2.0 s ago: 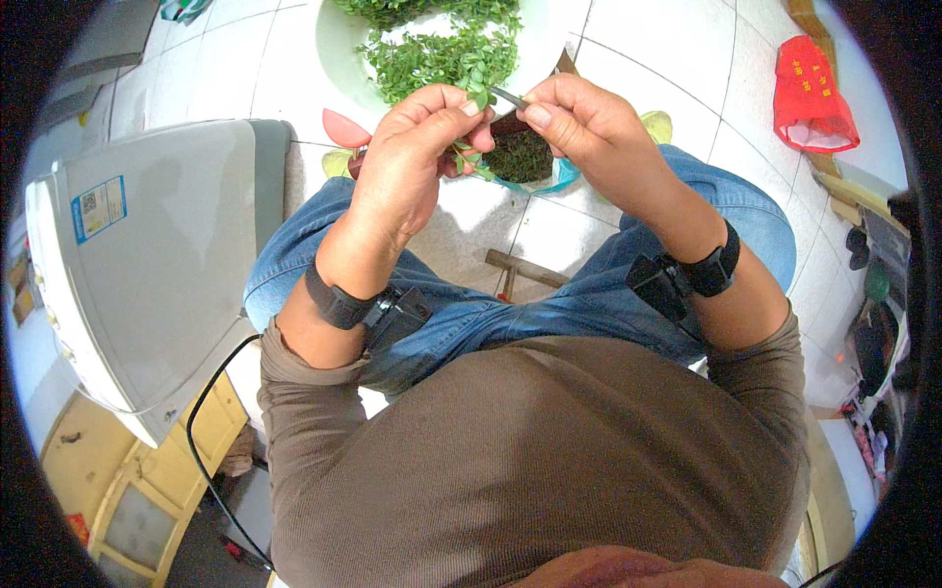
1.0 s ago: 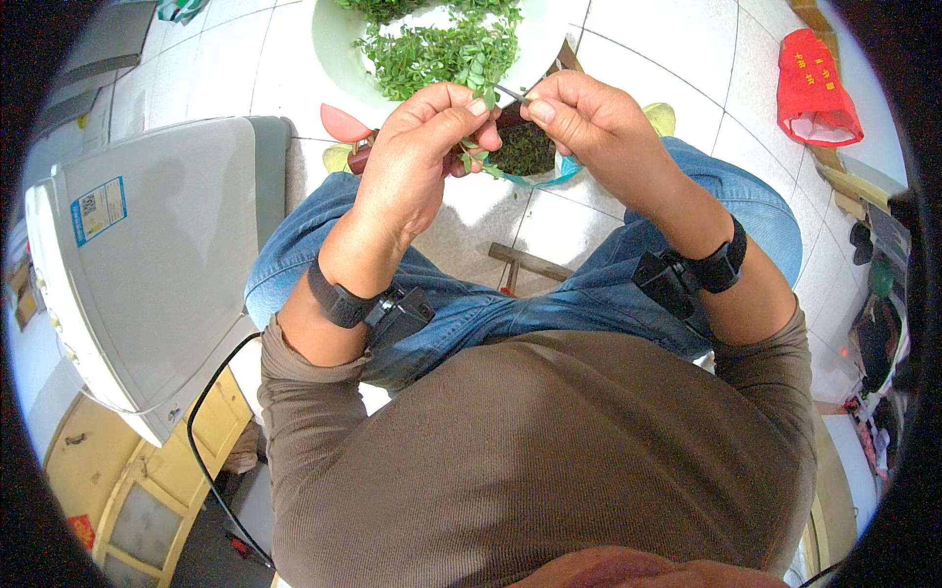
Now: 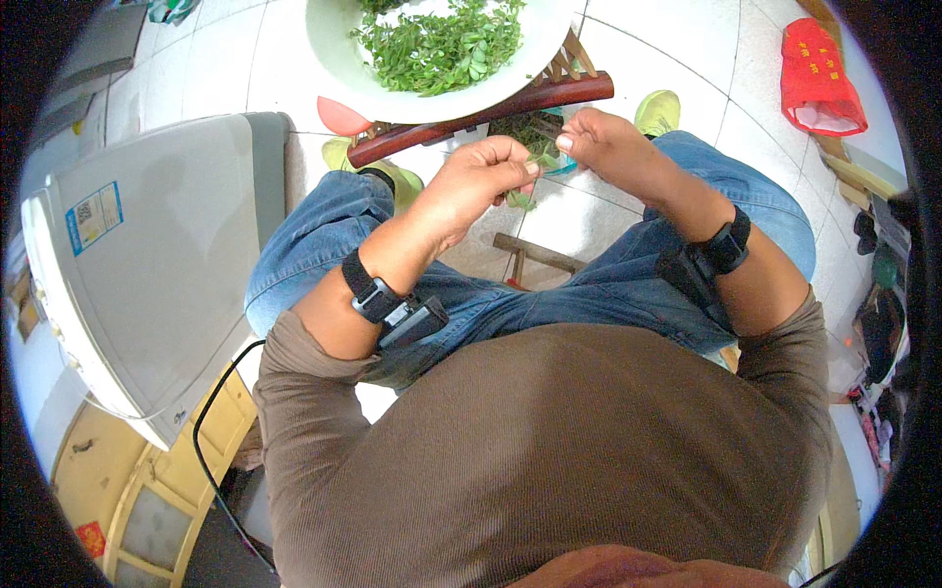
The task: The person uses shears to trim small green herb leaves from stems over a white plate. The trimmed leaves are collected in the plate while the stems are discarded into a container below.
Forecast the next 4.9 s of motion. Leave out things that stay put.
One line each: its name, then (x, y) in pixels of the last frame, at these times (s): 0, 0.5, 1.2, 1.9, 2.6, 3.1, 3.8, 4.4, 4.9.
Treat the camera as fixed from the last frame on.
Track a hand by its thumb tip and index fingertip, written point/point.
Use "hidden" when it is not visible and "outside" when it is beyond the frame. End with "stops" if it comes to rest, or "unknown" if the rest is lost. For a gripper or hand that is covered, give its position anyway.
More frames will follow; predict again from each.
small dark metal shears: (553, 132) (626, 86) (599, 17) outside outside outside outside outside outside
short leafy green herb sprig: (527, 179) (492, 90) (464, 35) hidden hidden hidden hidden hidden hidden
left hand: (534, 167)/(535, 173) (476, 64)/(507, 65) outside outside (496, 67)/(497, 60) (495, 35)/(494, 47) (461, 19)/(462, 4) (446, 76)/(447, 70) (382, 13)/(398, 18)
right hand: (558, 142)/(569, 142) (602, 113)/(602, 89) (571, 35)/(562, 20) outside outside outside outside outside (547, 2)/outside

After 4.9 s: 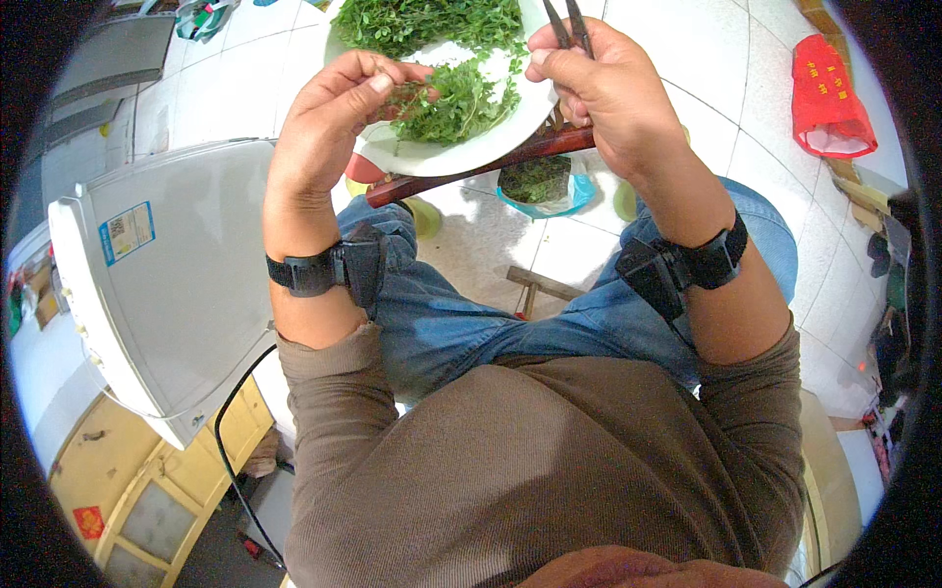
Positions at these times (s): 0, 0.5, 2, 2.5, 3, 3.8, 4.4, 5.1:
small dark metal shears: (575, 41) (494, 70) (508, 54) (504, 65) (502, 69) (498, 74) (501, 82) (507, 74)
thin branching green herb sprig: (417, 100) (390, 98) (460, 82) (469, 84) (470, 96) (466, 108) stops
left hand: (389, 76)/(404, 80) (348, 71)/(374, 67) (431, 98)/(444, 92) (422, 87)/(428, 87) (371, 75)/(390, 91) (463, 114)/(445, 87) (441, 110)/(438, 90) (434, 110)/(439, 101)
right hand: (539, 61)/(531, 45) (467, 97)/(445, 60) (488, 69)/(477, 75) (479, 88)/(461, 77) (476, 92)/(460, 82) (471, 99)/(465, 92) (467, 107)/(466, 99) (474, 99)/(473, 92)

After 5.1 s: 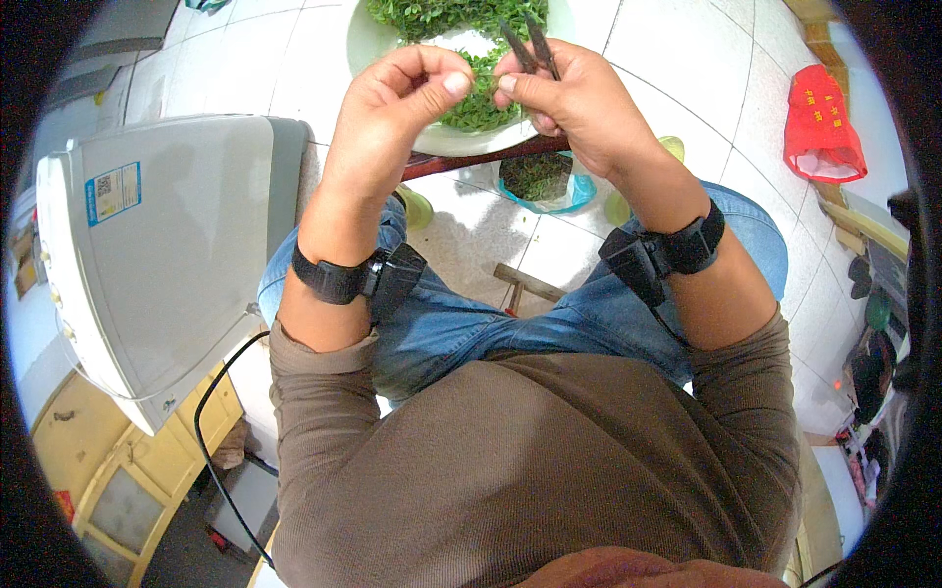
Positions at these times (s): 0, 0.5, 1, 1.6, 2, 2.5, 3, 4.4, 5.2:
small dark metal shears: (539, 63) (552, 53) (543, 65) (556, 54) (550, 59) (549, 66) (566, 53) (548, 70) (580, 49)
thin branching green herb sprig: (490, 88) (514, 80) (495, 86) (513, 78) (505, 86) (500, 90) (522, 77) (494, 92) (533, 74)
left hand: (469, 85)/(473, 78) (521, 129)/(512, 121) (486, 86)/(483, 84) (520, 157)/(522, 147) (493, 92)/(484, 86) (487, 78)/(484, 81) (532, 153)/(527, 143) (486, 92)/(487, 100) (442, 99)/(447, 91)
right hand: (505, 82)/(501, 76) (520, 66)/(512, 63) (505, 85)/(499, 77) (522, 66)/(509, 59) (517, 76)/(507, 68) (511, 85)/(509, 69) (535, 63)/(522, 48) (517, 84)/(509, 66) (547, 56)/(537, 40)

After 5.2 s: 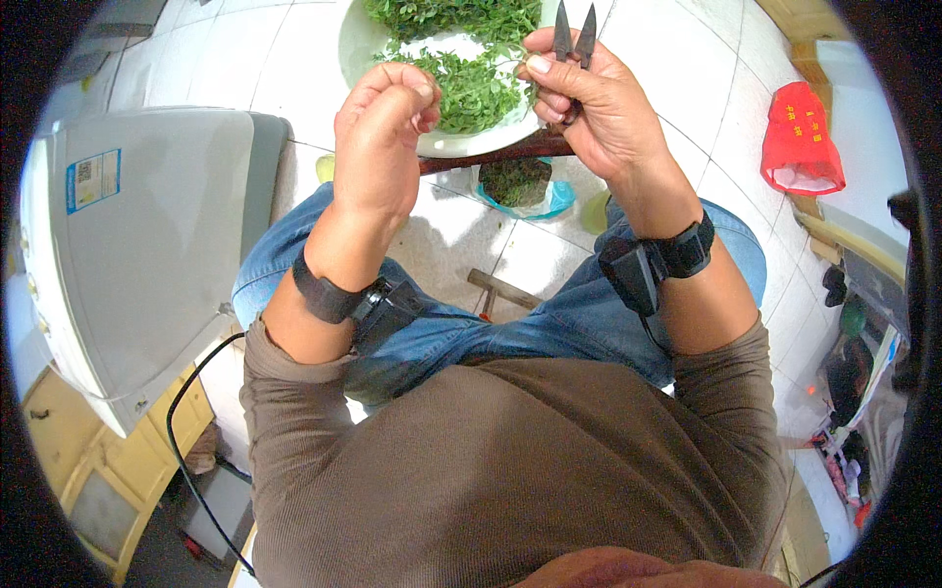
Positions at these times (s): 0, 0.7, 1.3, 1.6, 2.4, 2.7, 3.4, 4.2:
small dark metal shears: (574, 57) (570, 63) (555, 76) (574, 67) (568, 77) stops
thin branching green herb sprig: (525, 79) (519, 82) (507, 96) (526, 82) (520, 92) (517, 92) (525, 88) (489, 91)
left hand: (434, 98)/(439, 91) (501, 107)/(493, 104) (488, 91)/(483, 88) (508, 140)/(509, 132) (505, 89)/(502, 87) (494, 90)/(493, 94) (500, 119)/(501, 92) (469, 81)/(483, 70)
right hand: (541, 62)/(531, 46) (536, 68)/(529, 51) (523, 84)/(515, 65) (540, 69)/(532, 52) (538, 79)/(526, 62) (534, 80)/(529, 63) (540, 75)/(534, 59) (535, 82)/(524, 69)

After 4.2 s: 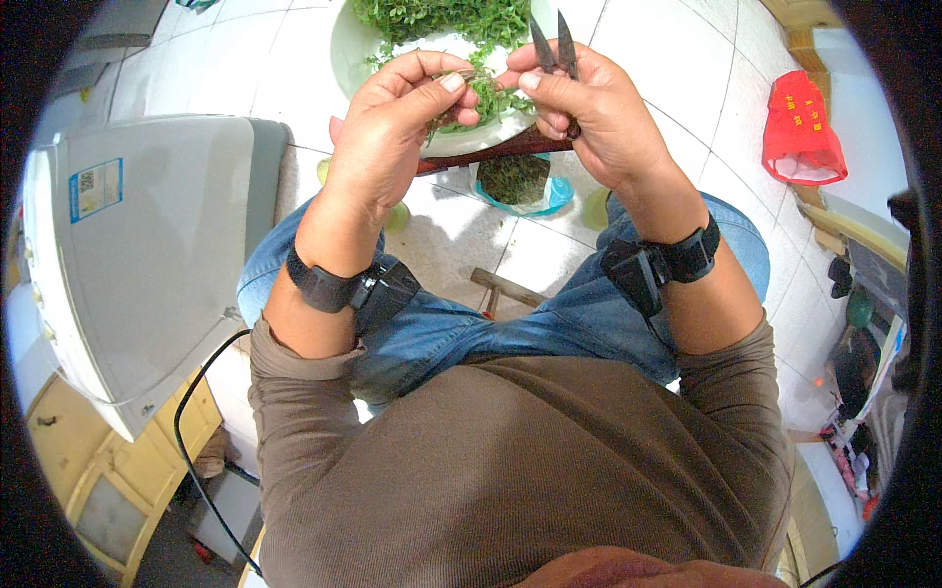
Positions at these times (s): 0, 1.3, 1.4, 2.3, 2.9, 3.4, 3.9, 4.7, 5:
small dark metal shears: (559, 69) (523, 93) (521, 99) (509, 116) (511, 113) (524, 100) (525, 91) (528, 106) (528, 107)
thin branching green herb sprig: (478, 88) (453, 83) (454, 85) (458, 85) (460, 83) (462, 85) (466, 84) (487, 103) (489, 106)
left hand: (457, 79)/(472, 68) (441, 72)/(445, 70) (447, 74)/(448, 71) (457, 87)/(451, 79) (447, 71)/(456, 64) (443, 71)/(459, 65) (447, 74)/(461, 71) (477, 97)/(477, 87) (478, 96)/(479, 90)
right hand: (523, 77)/(512, 65) (527, 70)/(485, 101) (522, 78)/(478, 113) (513, 100)/(487, 128) (512, 100)/(490, 128) (528, 87)/(497, 110) (524, 105)/(519, 96) (536, 118)/(537, 107) (531, 118)/(540, 117)

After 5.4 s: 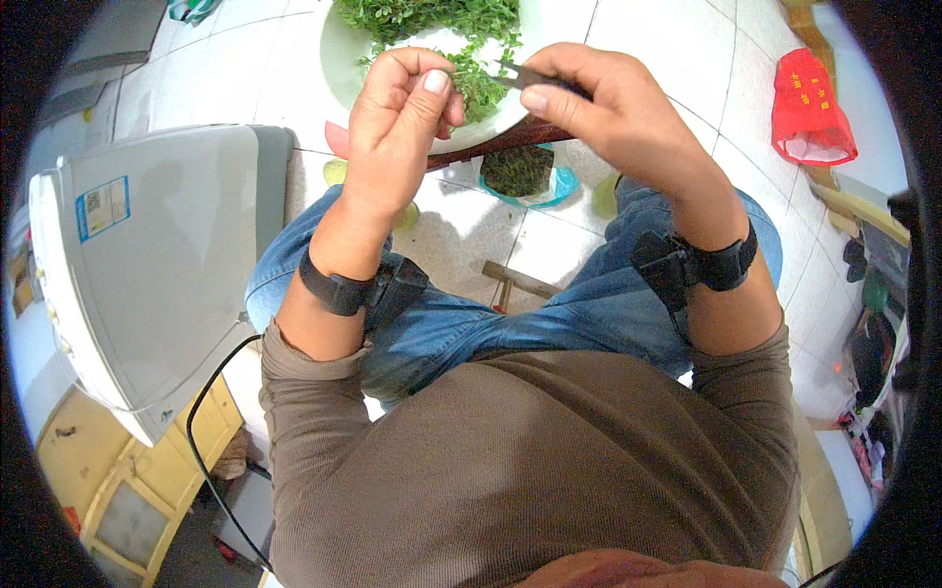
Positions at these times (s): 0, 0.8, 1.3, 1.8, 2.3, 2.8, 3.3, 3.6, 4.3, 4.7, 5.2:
small dark metal shears: (539, 81) (567, 50) (582, 54) (606, 46) (553, 64) (501, 61) (533, 58) (546, 71) (534, 135) stops
thin branching green herb sprig: (464, 79) (437, 85) (431, 75) (413, 73) (385, 74) (362, 63) (441, 74) (454, 85) (494, 133) (501, 138) (504, 139)
left hand: (444, 76)/(454, 69) (392, 51)/(432, 45) (400, 53)/(427, 34) (377, 56)/(410, 24) (355, 53)/(373, 23) (325, 56)/(341, 20) (412, 58)/(427, 33) (447, 70)/(460, 53) (483, 105)/(492, 82) (491, 111)/(500, 87) (493, 115)/(503, 91)
right hand: (528, 100)/(528, 89) (534, 69)/(529, 63) (553, 76)/(545, 64) (587, 66)/(572, 60) (506, 85)/(509, 77) (442, 85)/(447, 58) (483, 69)/(490, 65) (505, 86)/(514, 78) (552, 141)/(553, 119) stops

